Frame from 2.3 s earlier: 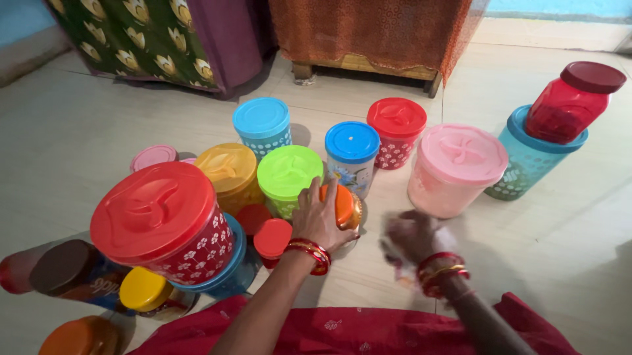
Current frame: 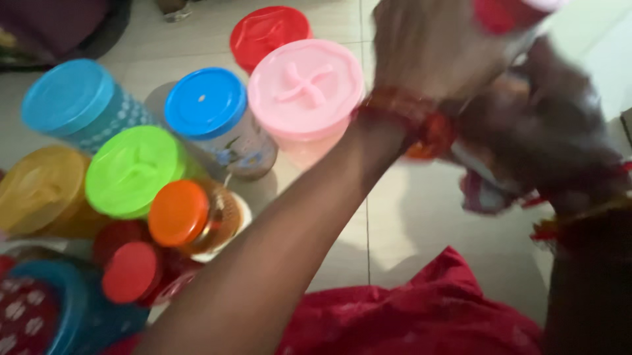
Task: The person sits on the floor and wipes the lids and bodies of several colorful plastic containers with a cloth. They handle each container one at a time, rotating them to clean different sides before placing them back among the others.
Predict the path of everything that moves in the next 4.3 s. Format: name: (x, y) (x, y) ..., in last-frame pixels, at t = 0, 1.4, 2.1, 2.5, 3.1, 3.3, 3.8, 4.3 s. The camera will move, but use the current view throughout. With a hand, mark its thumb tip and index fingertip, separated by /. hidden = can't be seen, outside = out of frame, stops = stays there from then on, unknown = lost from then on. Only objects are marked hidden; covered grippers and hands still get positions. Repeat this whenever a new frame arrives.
small red jar with red lid: (509, 15) hidden hidden (297, 271) (271, 292) (264, 298) (296, 263) (300, 311)
multicolored checked cloth: (489, 187) (276, 301) (297, 270) (310, 338) (290, 285) (286, 284) (267, 306) (315, 263)
left hand: (522, 48)/outside (285, 290)/(288, 272) (289, 285)/(260, 247) (283, 298)/(268, 252) (274, 294)/(256, 281) (278, 311)/(257, 287) (287, 309)/(270, 279) (293, 344)/(268, 284)
right hand: (467, 111)/(489, 67) (266, 296)/(242, 289) (282, 263)/(274, 261) (300, 320)/(291, 314) (276, 309)/(260, 277) (272, 280)/(258, 258) (240, 306)/(234, 286) (320, 275)/(304, 258)

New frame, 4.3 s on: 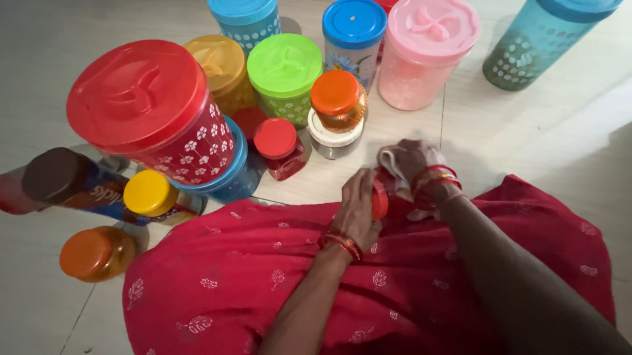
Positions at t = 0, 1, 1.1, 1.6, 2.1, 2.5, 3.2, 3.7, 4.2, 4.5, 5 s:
small red jar with red lid: (387, 198) (381, 193) (383, 189) (399, 164) (388, 187) (375, 189) (388, 192) (397, 161) (388, 186) (379, 185) (378, 203)
multicolored checked cloth: (400, 170) (403, 175) (409, 175) (392, 179) (411, 165) (401, 167) (415, 169) (391, 177) (414, 169) (408, 174) (406, 174)
left hand: (375, 224)/(368, 170) (376, 218)/(364, 168) (385, 216)/(360, 168) (384, 202)/(368, 171) (397, 214)/(367, 167) (382, 212)/(357, 169) (385, 218)/(367, 166) (360, 176)/(356, 175) (396, 209)/(368, 164) (390, 206)/(363, 174) (377, 213)/(366, 167)
right hand: (402, 180)/(390, 165) (400, 173)/(385, 156) (399, 175)/(385, 156) (357, 182)/(349, 169) (393, 151)/(393, 140) (394, 163)/(381, 153) (396, 163)/(389, 157) (357, 182)/(350, 173) (407, 153)/(404, 145) (407, 152)/(404, 145) (374, 167)/(371, 163)

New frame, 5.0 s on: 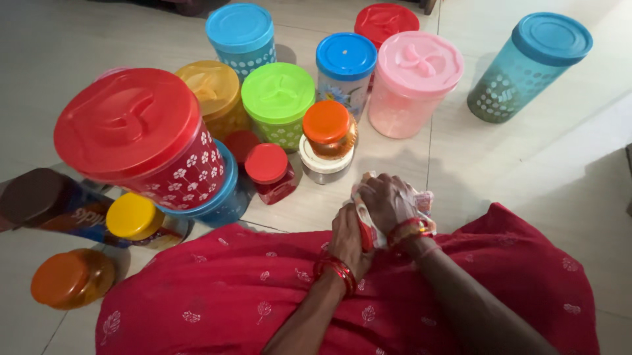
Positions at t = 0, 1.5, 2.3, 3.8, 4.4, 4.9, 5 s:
small red jar with red lid: (367, 235) (367, 220) (414, 176) (374, 129) stops
tall teal dotted container: (524, 68) (524, 68) (524, 68) (540, 49) (531, 82) (437, 170) (423, 176)
multicolored checked cloth: (395, 205) (397, 218) (433, 185) (608, 84) (610, 96) (519, 193) (503, 204)
left hand: (367, 244)/(356, 198) (374, 246)/(347, 197) (401, 198)/(400, 147) (496, 110)/(491, 100) (484, 95)/(465, 92) (412, 149)/(394, 143) (393, 157)/(385, 152)
right hand: (364, 198)/(361, 194) (396, 185)/(388, 188) (427, 156)/(434, 164) (532, 58)/(550, 52) (510, 102)/(529, 95) (428, 209)/(444, 201) (418, 226)/(427, 208)

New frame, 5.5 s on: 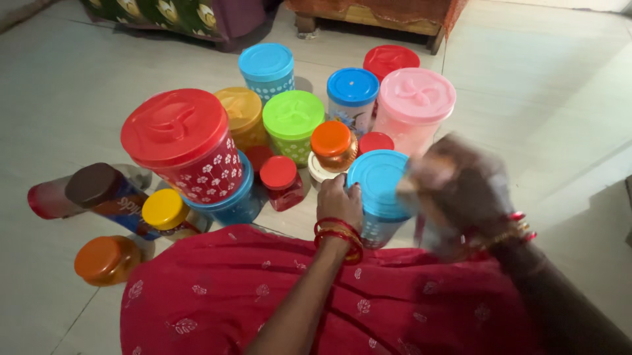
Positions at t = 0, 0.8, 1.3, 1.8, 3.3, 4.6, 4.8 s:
tall teal dotted container: (381, 197) (377, 215) (385, 195) (401, 203) (406, 213) (400, 217) (401, 217)
multicolored checked cloth: (433, 202) (425, 176) (439, 228) (463, 210) (425, 192) (424, 253) (416, 259)
left hand: (356, 185)/(344, 177) (352, 171)/(362, 168) (356, 169)/(356, 159) (402, 176)/(380, 148) (405, 184)/(396, 150) (415, 186)/(402, 162) (414, 186)/(400, 168)
right hand: (400, 178)/(415, 161) (362, 173)/(360, 170) (406, 196)/(419, 197) (497, 169)/(482, 171) (428, 166)/(422, 154) (400, 201)/(394, 196) (408, 199)/(397, 198)

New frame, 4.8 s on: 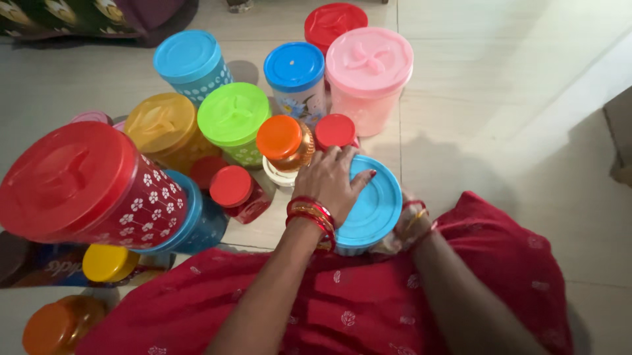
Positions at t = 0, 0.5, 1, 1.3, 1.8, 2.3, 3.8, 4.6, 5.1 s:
tall teal dotted container: (365, 204) (364, 202) (367, 202) (380, 189) (368, 179) (369, 178) (428, 131) (503, 57) (501, 54)
multicolored checked cloth: (391, 242) (392, 214) (395, 237) (409, 213) (418, 165) (387, 198) (520, 133) (601, 35) (414, 103)
left hand: (370, 173)/(352, 153) (360, 164)/(350, 147) (362, 166)/(350, 151) (361, 153)/(339, 149) (345, 164)/(336, 153) (328, 163)/(338, 146) (415, 124)/(402, 120) (364, 76)/(340, 64) (353, 71)/(325, 66)
right hand: (372, 179)/(361, 179) (386, 194)/(394, 169) (380, 177)/(370, 169) (424, 189)/(419, 183) (396, 162)/(388, 152) (382, 211)/(363, 207) (443, 143)/(436, 124) (515, 53)/(523, 21) (410, 52)/(409, 52)

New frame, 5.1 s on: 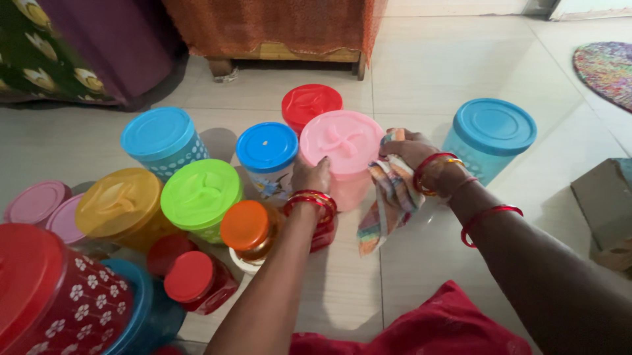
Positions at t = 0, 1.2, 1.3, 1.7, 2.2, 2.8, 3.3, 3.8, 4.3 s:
large pink container with swirl lid: (342, 158) (335, 299) (329, 292) (332, 307) (328, 306) (339, 294) (341, 292) (346, 285) (349, 285)
multicolored checked cloth: (389, 195) (365, 264) (376, 289) (377, 273) (349, 275) (356, 314) (410, 295) (401, 299) (485, 348)
left hand: (328, 159)/(301, 150) (297, 258)/(285, 244) (295, 254)/(290, 244) (287, 258)/(292, 244) (282, 257)/(296, 241) (298, 259)/(298, 243) (303, 265)/(297, 245) (301, 257)/(298, 242) (386, 344)/(360, 270)
right hand: (382, 149)/(382, 144) (336, 265)/(322, 241) (340, 282)/(331, 259) (325, 243)/(334, 246) (298, 277)/(294, 265) (310, 327)/(294, 329) (395, 296)/(382, 290) (391, 287)/(383, 261) (470, 293)/(448, 281)

